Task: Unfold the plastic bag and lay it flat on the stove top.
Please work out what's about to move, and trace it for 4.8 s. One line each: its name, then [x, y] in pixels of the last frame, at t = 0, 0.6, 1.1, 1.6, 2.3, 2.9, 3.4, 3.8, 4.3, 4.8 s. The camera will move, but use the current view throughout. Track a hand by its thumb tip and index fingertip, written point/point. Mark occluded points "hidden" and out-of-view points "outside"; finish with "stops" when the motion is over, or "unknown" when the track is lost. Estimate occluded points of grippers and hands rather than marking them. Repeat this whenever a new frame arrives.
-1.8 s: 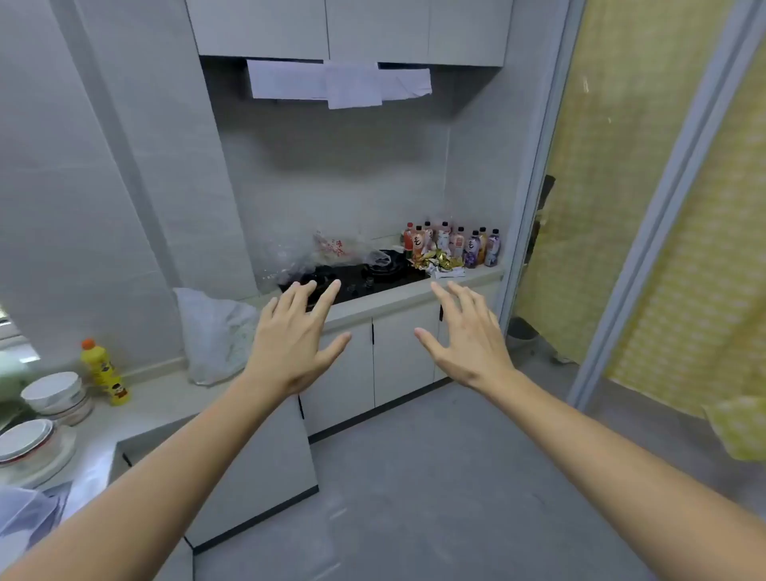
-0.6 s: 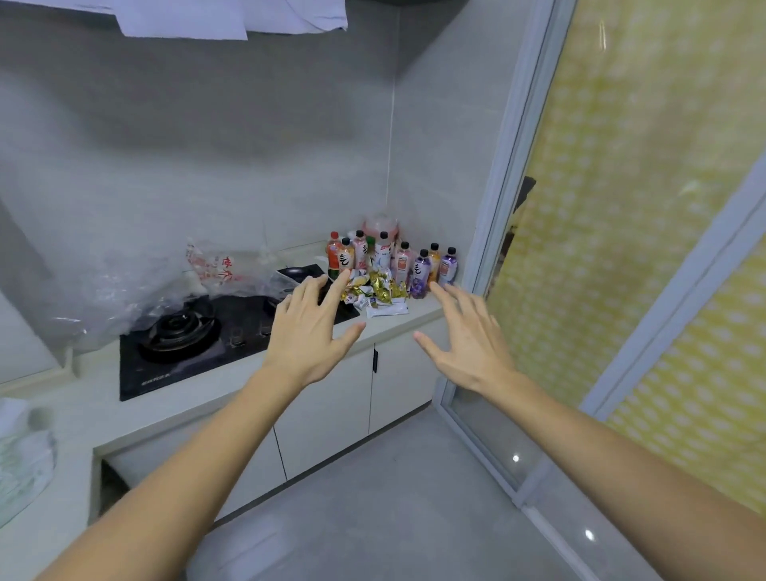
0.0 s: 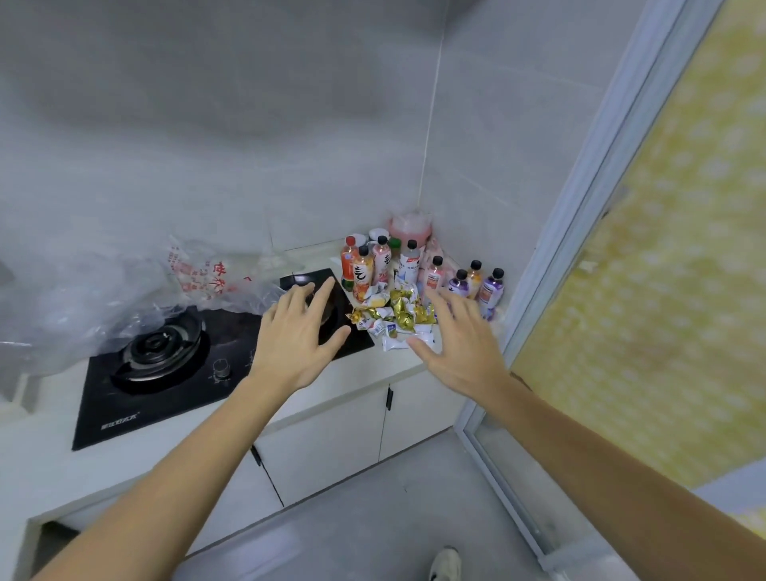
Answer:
translucent plastic bag with red print: [213, 278] [213, 278] [213, 278] [213, 278] [228, 279] [260, 284] [274, 303] [294, 317] [288, 319] [294, 329]
left hand: [344, 323]/[327, 280] [338, 278]/[315, 253] [303, 282]/[280, 267] [291, 289]/[271, 278] [287, 296]/[279, 304] [251, 296]/[240, 284] [244, 301]/[227, 298] [236, 312]/[227, 310] [243, 316]/[251, 308] [283, 350]/[294, 336]
right hand: [411, 334]/[431, 287] [385, 268]/[387, 235] [338, 268]/[335, 245] [303, 265]/[300, 252] [287, 268]/[287, 265] [305, 252]/[293, 243] [325, 276]/[311, 266] [332, 269]/[326, 265] [331, 283]/[315, 259] [327, 295]/[309, 290]

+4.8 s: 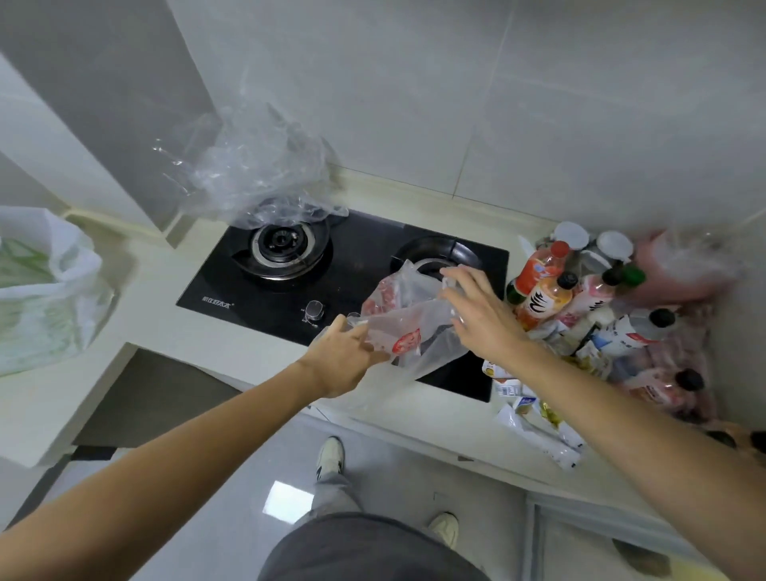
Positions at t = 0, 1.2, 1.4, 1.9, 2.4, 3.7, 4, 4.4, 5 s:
translucent plastic bag with red print: [399, 332] [396, 337] [388, 346] [403, 358] [418, 365] [410, 389] [409, 382] stops
left hand: [363, 364]/[388, 349] [353, 369]/[339, 358] [337, 375]/[338, 375] [333, 368]/[350, 365] [354, 396]/[366, 335] [344, 419]/[365, 364] [333, 387]/[356, 380] [333, 376]/[373, 379] [370, 396]/[378, 350]
right hand: [463, 323]/[444, 302] [455, 394]/[433, 366] [450, 387]/[420, 361] [448, 387]/[452, 364] [471, 444]/[450, 381] [458, 443]/[466, 386] [485, 409]/[458, 394] [457, 404]/[443, 383] [456, 443]/[448, 413]

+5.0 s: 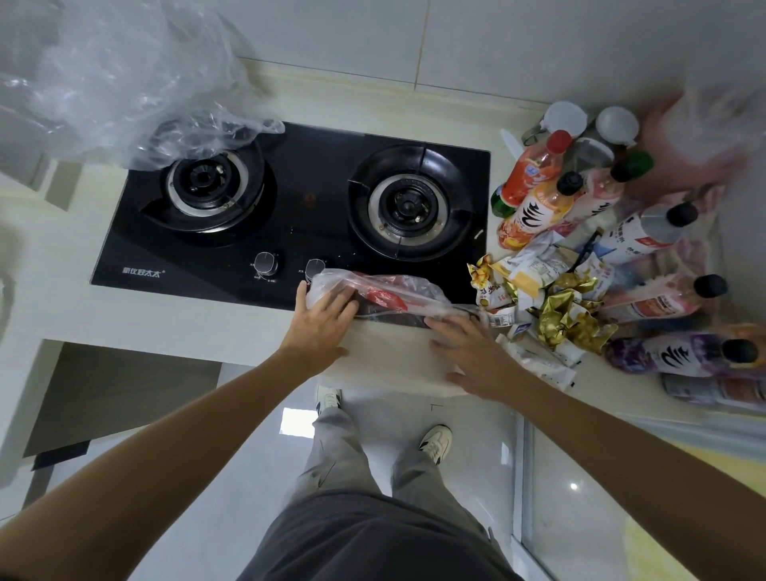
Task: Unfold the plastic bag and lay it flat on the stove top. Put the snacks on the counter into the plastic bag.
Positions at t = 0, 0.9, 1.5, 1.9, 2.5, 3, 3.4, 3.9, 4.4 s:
left hand: [349, 351]/[350, 300] [363, 357]/[359, 323] [334, 356]/[353, 328] [348, 329]/[359, 290] [351, 339]/[358, 298] [351, 345]/[352, 314] [351, 353]/[349, 313] [360, 345]/[356, 305] [479, 325]/[469, 290]
right hand: [449, 384]/[438, 353] [444, 381]/[425, 314] [436, 370]/[432, 306] [461, 329]/[441, 303] [444, 360]/[435, 317] [454, 335]/[442, 322] [442, 374]/[431, 302] [437, 334]/[434, 298] [548, 329]/[553, 295]

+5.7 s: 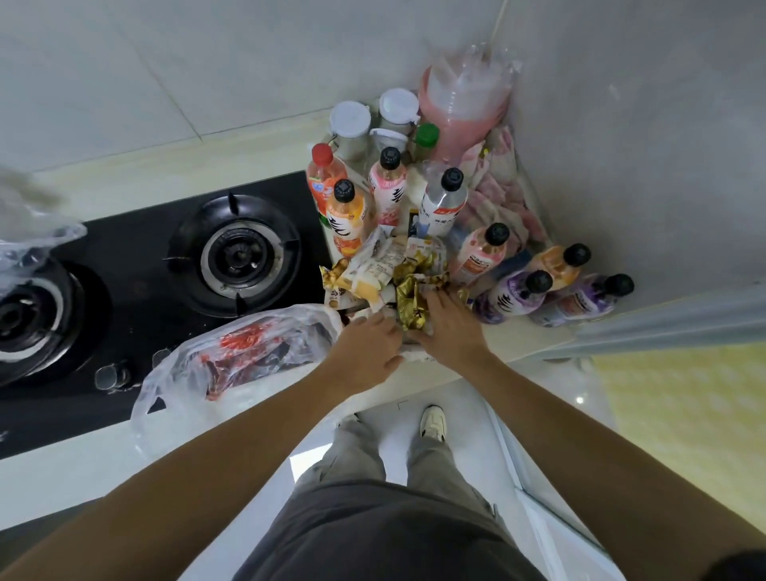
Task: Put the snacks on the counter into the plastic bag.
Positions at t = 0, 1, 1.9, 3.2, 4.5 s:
long white snack packet: [410, 351] [402, 349] [228, 364] [264, 376] [264, 376]
gold foil snack packet: [410, 305] [417, 291] [283, 355] [289, 353] [289, 353]
long white snack packet: hidden [422, 320] [422, 320] [416, 327] [337, 338]
left hand: [401, 354]/[398, 338] [397, 363]/[388, 356] [249, 381]/[230, 383] [376, 388]/[388, 367] [263, 374]/[256, 367]
right hand: [407, 341]/[426, 302] [418, 321]/[423, 292] [287, 381]/[296, 344] [440, 355]/[438, 336] [330, 337]/[333, 333]

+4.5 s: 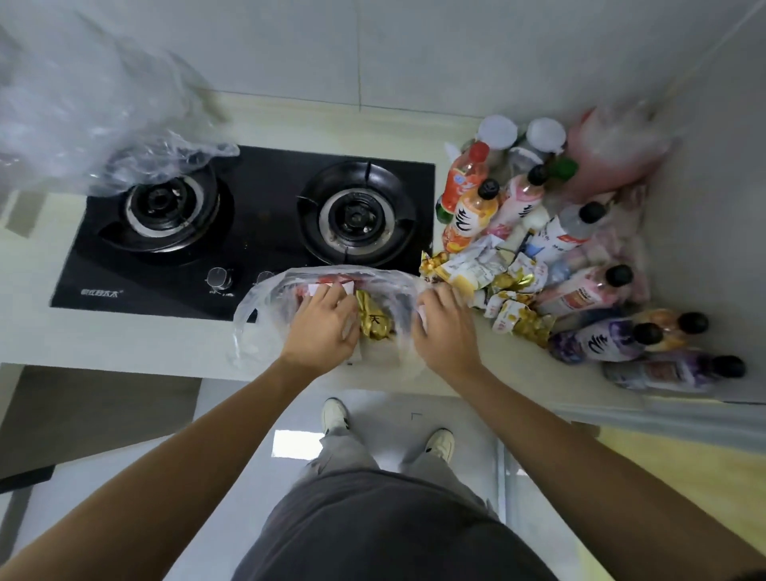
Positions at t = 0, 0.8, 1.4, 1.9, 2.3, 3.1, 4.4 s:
long white snack packet: [423, 317] [325, 318] stops
small white and orange snack packet: hidden hidden [438, 302] [456, 337] [401, 332] [296, 323] [296, 323]
gold and white snack packet: [527, 323] [527, 323] [504, 358] [501, 345] [391, 319] [386, 306] [386, 306]
white and gold snack packet with lettering: [507, 315] [507, 315] [507, 315] [507, 315] [507, 315] [507, 315] [490, 336]
left hand: [353, 322]/[349, 314] [438, 333]/[451, 307] [428, 342]/[451, 320] [463, 355]/[448, 330] [344, 344]/[328, 317] [383, 314]/[376, 294] [472, 309]/[456, 278]
right hand: [421, 313]/[425, 311] [494, 377]/[504, 335] [494, 377]/[506, 351] [483, 356]/[505, 340] [383, 337]/[409, 316] [444, 325]/[454, 309] [481, 350]/[500, 332]

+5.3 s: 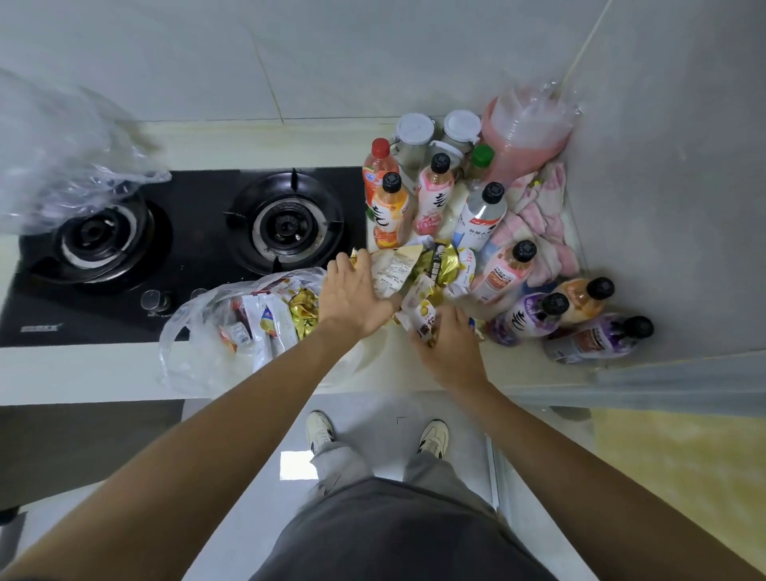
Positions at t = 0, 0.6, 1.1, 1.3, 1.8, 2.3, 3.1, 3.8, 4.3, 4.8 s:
large yellow and white snack bag: [389, 271] [248, 345] [258, 307] [252, 304] [242, 326] stops
white and gold snack packet with lettering: [419, 319] [277, 317] [286, 294] [284, 300] [316, 307] [316, 307] hidden hidden hidden hidden
crumpled gold foil snack packet: [429, 279] [429, 279] [429, 279] [429, 279] [429, 279] [396, 304] [321, 294] [236, 308] [285, 319] [302, 333]
white and gold snack pouch: hidden [439, 334] [439, 334] [439, 334] [439, 334] [427, 340] [362, 296] [280, 328] [321, 321] [323, 326]
left hand: [402, 292]/[366, 267] [265, 359]/[226, 340] [274, 325]/[238, 308] [274, 329]/[239, 309] [320, 330]/[305, 305] [382, 324]/[396, 293] [320, 315]/[315, 286] [244, 316]/[227, 299] [295, 343]/[278, 316] [311, 349]/[296, 327]
right hand: [412, 327]/[435, 325] [268, 335]/[293, 326] [281, 313]/[308, 292] [280, 325]/[306, 293] [359, 325]/[372, 306] [425, 360]/[431, 320] [346, 311]/[359, 284] [273, 362]/[279, 315] [300, 343]/[318, 305] [308, 356]/[324, 319]

